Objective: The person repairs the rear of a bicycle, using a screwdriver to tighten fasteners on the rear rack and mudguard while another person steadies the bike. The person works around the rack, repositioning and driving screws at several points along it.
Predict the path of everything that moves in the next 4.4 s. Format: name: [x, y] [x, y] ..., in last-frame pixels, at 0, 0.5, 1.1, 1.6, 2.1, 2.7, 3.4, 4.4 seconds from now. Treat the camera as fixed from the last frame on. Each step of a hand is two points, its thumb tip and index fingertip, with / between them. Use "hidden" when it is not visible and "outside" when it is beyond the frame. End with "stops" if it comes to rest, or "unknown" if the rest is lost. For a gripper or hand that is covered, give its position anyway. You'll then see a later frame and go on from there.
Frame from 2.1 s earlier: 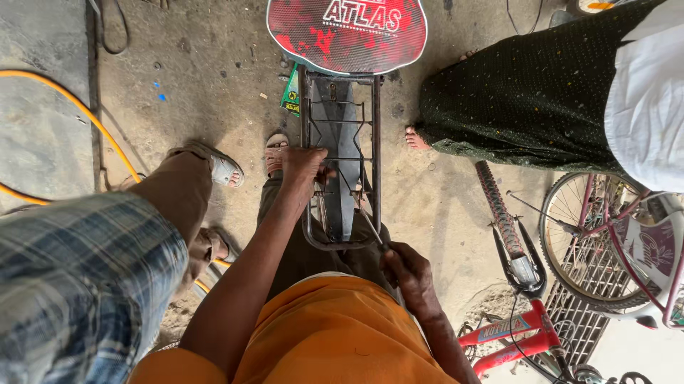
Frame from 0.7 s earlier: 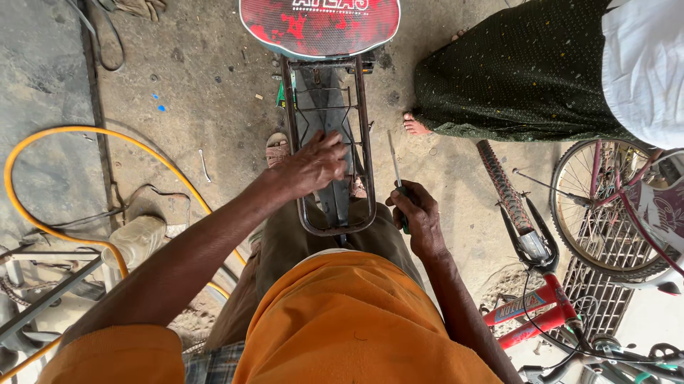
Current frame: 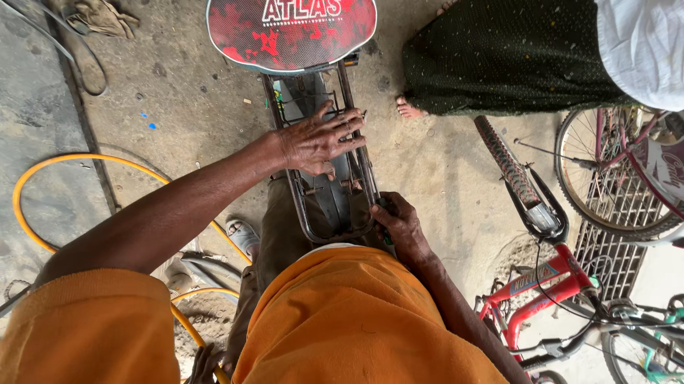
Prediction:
green-handled screwdriver: [376, 198] [402, 190] [416, 195] [420, 156] [422, 134] [386, 141] [381, 153] [386, 203]
bicycle with red Atlas saddle and rear rack: [306, 81] [307, 84] [308, 84] [312, 86] [324, 94] [325, 94] [323, 90] [314, 93]
left hand: [331, 183]/[362, 140] [341, 177]/[363, 141] [347, 179]/[373, 160] [351, 176]/[368, 155] [363, 184]/[374, 160] [366, 187]/[381, 165] [356, 177]/[363, 160] [388, 107]/[385, 82]
right hand: [372, 205]/[371, 199] [402, 214]/[403, 192] [421, 211]/[422, 192] [430, 157]/[429, 146] [434, 103]/[442, 107] [377, 122]/[381, 125] [372, 129]/[379, 130] [401, 227]/[409, 218]

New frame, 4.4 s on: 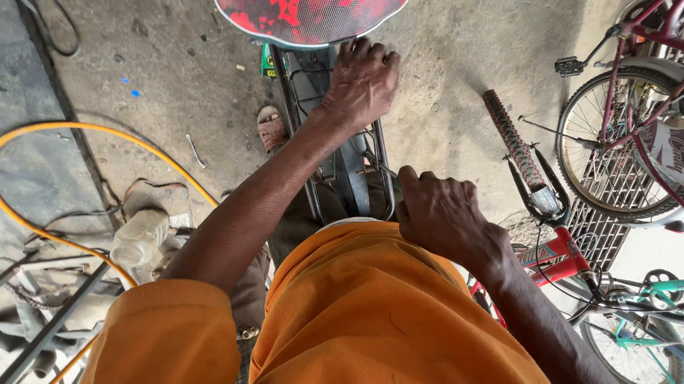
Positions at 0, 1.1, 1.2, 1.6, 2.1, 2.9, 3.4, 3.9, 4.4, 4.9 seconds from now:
green-handled screwdriver: [393, 176] [406, 195] [408, 197] [409, 204] [394, 209] [406, 205] [403, 208] [391, 208] [383, 207] [384, 199]
bicycle with red Atlas saddle and rear rack: [318, 55] [333, 72] [334, 74] [335, 80] [322, 79] [337, 75] [333, 71] [316, 74] [305, 76] [297, 75]
left hand: [397, 73]/[397, 44] [386, 82]/[384, 55] [386, 84]/[385, 57] [390, 85]/[384, 62] [373, 91]/[392, 52] [382, 95]/[397, 62] [380, 94]/[392, 56] [363, 89]/[372, 70] [348, 93]/[347, 70] [350, 80]/[350, 44]
right hand: [408, 200]/[416, 191] [408, 212]/[406, 209] [408, 215]/[411, 214] [412, 219]/[416, 210] [388, 234]/[389, 225] [406, 224]/[407, 214] [391, 226]/[405, 207] [382, 224]/[395, 223] [376, 221]/[388, 220] [378, 217]/[396, 214]

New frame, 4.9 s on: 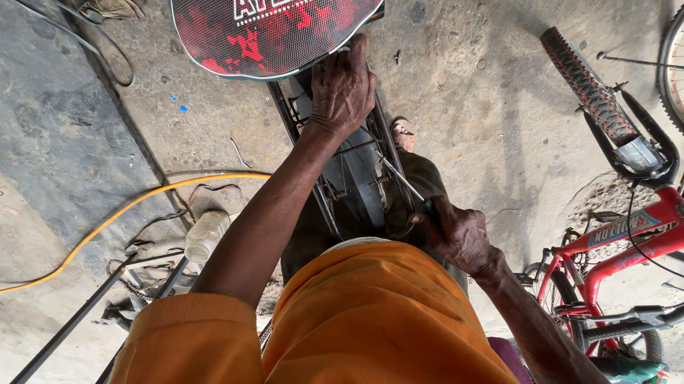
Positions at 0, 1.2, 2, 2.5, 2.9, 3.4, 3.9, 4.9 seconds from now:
green-handled screwdriver: [420, 198] [439, 169] [403, 237] [368, 217] [354, 209] [360, 214] [353, 191] [360, 212]
bicycle with red Atlas saddle and rear rack: [312, 81] [333, 49] [346, 70] [324, 33] [329, 25] [346, 35] [339, 26] [336, 39]
left hand: [369, 73]/[361, 36] [341, 71]/[343, 30] [348, 86]/[355, 70] [342, 67]/[346, 51] [355, 66]/[339, 63] [375, 80]/[362, 74] [370, 59]/[367, 59] [343, 126]/[341, 111]
right hand: [414, 219]/[435, 213] [450, 191]/[441, 163] [414, 264]/[412, 235] [367, 235]/[370, 212] [351, 225]/[358, 206] [352, 229]/[365, 207] [342, 210]/[355, 191] [355, 223]/[359, 198]

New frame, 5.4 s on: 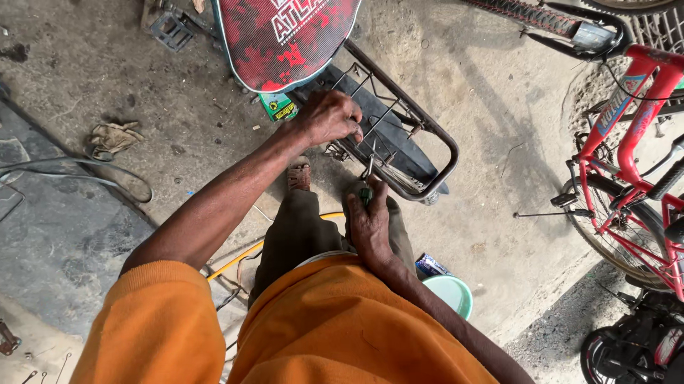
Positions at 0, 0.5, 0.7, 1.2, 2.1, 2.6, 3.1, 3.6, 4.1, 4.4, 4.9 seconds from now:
green-handled screwdriver: [366, 183] [344, 182] [346, 181] [370, 192] [313, 192] [363, 208] [377, 218] [367, 209] [365, 195] [362, 197] [355, 198]
bicycle with red Atlas saddle and rear rack: [324, 77] [319, 78] [316, 71] [315, 72] [294, 70] [314, 85] [314, 85] [305, 76] [303, 78] [305, 79] [296, 74]
left hand: [362, 135]/[357, 122] [360, 149]/[352, 128] [360, 156]/[348, 129] [357, 158]/[338, 136] [333, 156]/[319, 144] [349, 158]/[343, 147] [351, 158]/[339, 145] [342, 154]/[336, 131] [327, 130]/[332, 123] [330, 136]/[331, 115] [327, 135]/[312, 128]
right hand: [355, 193]/[371, 172] [330, 173]/[333, 172] [334, 172]/[332, 175] [361, 197]/[360, 202] [295, 193]/[297, 195] [356, 230]/[365, 223] [367, 236]/[372, 231] [360, 220]/[366, 218] [362, 212]/[366, 204] [359, 206]/[364, 203] [354, 207]/[358, 201]

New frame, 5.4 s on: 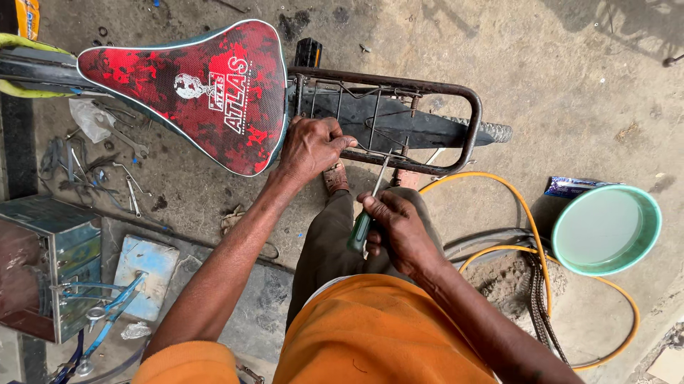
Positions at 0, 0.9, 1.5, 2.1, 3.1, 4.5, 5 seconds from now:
green-handled screwdriver: [370, 205] [426, 199] [415, 188] [412, 185] [386, 207] stops
bicycle with red Atlas saddle and rear rack: [296, 109] [288, 101] [286, 98] [284, 101] [293, 103] [280, 102] [273, 99]
left hand: [354, 143]/[338, 143] [377, 154]/[346, 140] [371, 150]/[342, 136] [369, 151]/[342, 133] [369, 164]/[356, 143] [372, 137]/[369, 116] [366, 149]/[386, 111]
right hand: [371, 199]/[363, 206] [433, 201]/[422, 196] [419, 185]/[409, 181] [419, 182]/[404, 181] [378, 216]/[382, 197] [383, 219]/[390, 204] [382, 216]/[387, 203]

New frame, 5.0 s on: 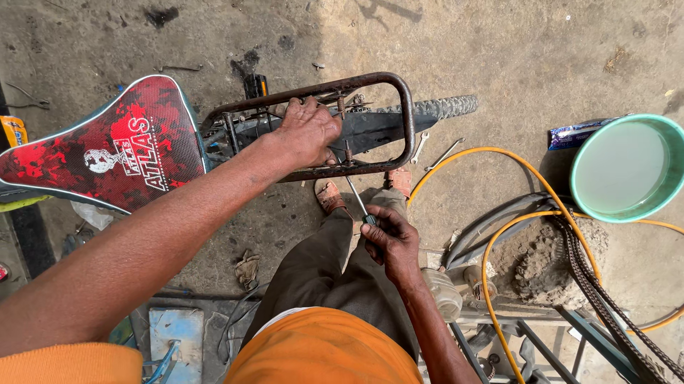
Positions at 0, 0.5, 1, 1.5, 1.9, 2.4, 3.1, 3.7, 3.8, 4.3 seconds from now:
green-handled screwdriver: [366, 214] [393, 200] [405, 213] [411, 195] [407, 174] [400, 176] [396, 177] [398, 167] [394, 161] [393, 161]
bicycle with red Atlas saddle and rear rack: [222, 143] [219, 145] [218, 149] [215, 154] [213, 158] [213, 159] [217, 151] [214, 142] [211, 133] [203, 130]
left hand: [331, 163]/[339, 120] [323, 162]/[324, 129] [323, 169]/[324, 134] [317, 176]/[315, 147] [317, 181]/[316, 147] [310, 187]/[317, 152] [316, 174]/[316, 152] [320, 159]/[322, 130] [316, 151]/[319, 122] [312, 147]/[307, 135]
right hand: [364, 226]/[367, 211] [401, 208]/[394, 197] [409, 220]/[402, 208] [422, 205]/[412, 194] [419, 181]/[404, 172] [412, 183]/[397, 175] [409, 180]/[399, 174] [413, 175]/[404, 165] [409, 167]/[400, 158] [409, 166]/[404, 156]

